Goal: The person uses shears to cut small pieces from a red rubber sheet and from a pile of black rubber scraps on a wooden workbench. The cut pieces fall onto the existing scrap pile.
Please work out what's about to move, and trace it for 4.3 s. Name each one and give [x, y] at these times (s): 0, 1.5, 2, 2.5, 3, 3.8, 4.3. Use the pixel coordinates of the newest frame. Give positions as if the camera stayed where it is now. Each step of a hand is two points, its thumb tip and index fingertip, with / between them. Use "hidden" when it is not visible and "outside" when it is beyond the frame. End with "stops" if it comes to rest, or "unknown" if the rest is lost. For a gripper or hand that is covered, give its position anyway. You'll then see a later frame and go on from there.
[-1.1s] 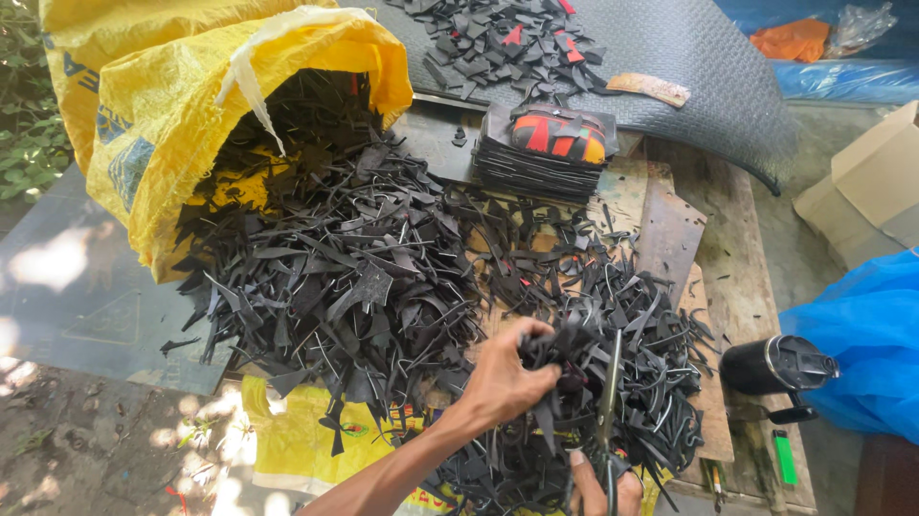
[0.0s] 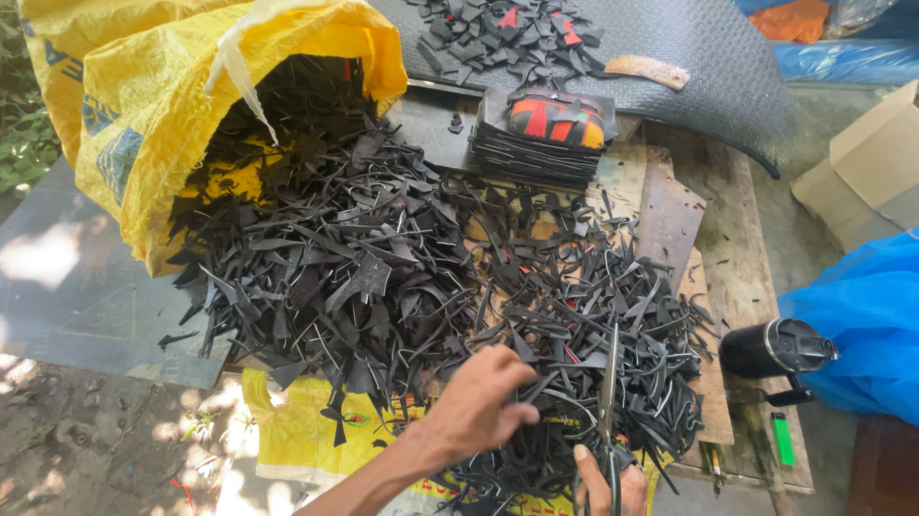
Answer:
black-handled metal shears: [607, 427] [605, 406] [614, 382] [592, 415] [565, 437] [563, 423] [561, 423]
black rubber strip: hidden [540, 373] [539, 357] [537, 329] [533, 311] [543, 321] [547, 325]
left hand: [527, 413]/[527, 376] [537, 371]/[538, 355] [534, 347]/[539, 345] [533, 340]/[535, 315] [522, 318]/[523, 298] [546, 351]/[541, 334] [543, 352]/[537, 343]
right hand: [585, 461]/[577, 461] [574, 422]/[571, 435] [580, 396]/[573, 410] [567, 438]/[560, 437] [537, 479]/[543, 464] [547, 453]/[543, 453] [552, 451]/[546, 451]

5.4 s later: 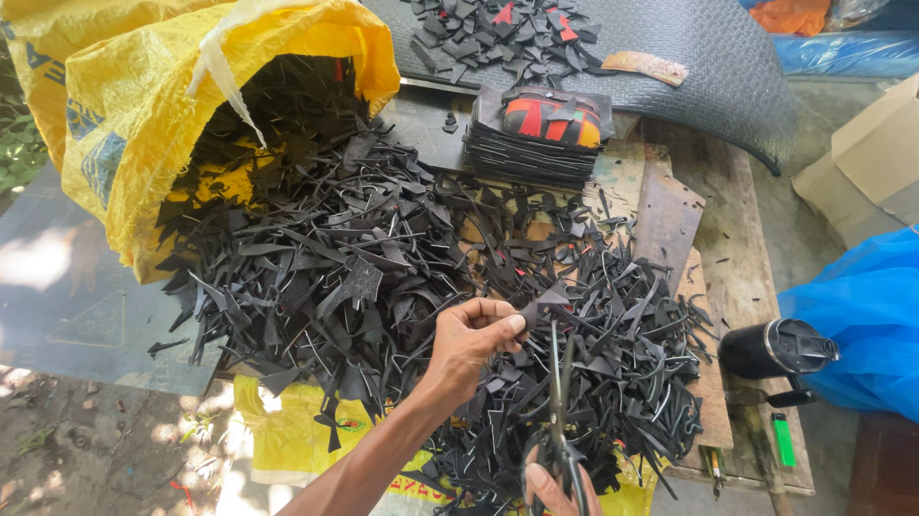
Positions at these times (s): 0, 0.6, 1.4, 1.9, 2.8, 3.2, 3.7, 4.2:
black-handled metal shears: [557, 430] [557, 420] [593, 433] [631, 434] [618, 431] [595, 428] [573, 429] [573, 418]
black rubber strip: [536, 311] [550, 355] hidden hidden hidden hidden hidden hidden
small black rubber scrap: hidden hidden hidden hidden [568, 333] [540, 313] [548, 314] [573, 352]
left hand: [518, 320]/[513, 312] [545, 361]/[544, 348] [513, 384]/[523, 379] [554, 390]/[553, 330] [558, 336]/[557, 342] [545, 329]/[535, 334] [534, 322]/[524, 329] [556, 362]/[548, 370]
right hand: [533, 468]/[528, 460] [538, 449]/[534, 443] [571, 477]/[565, 458] [605, 455]/[597, 457] [592, 473]/[586, 447] [565, 452]/[568, 469] [546, 465]/[548, 456] [551, 460]/[548, 437]

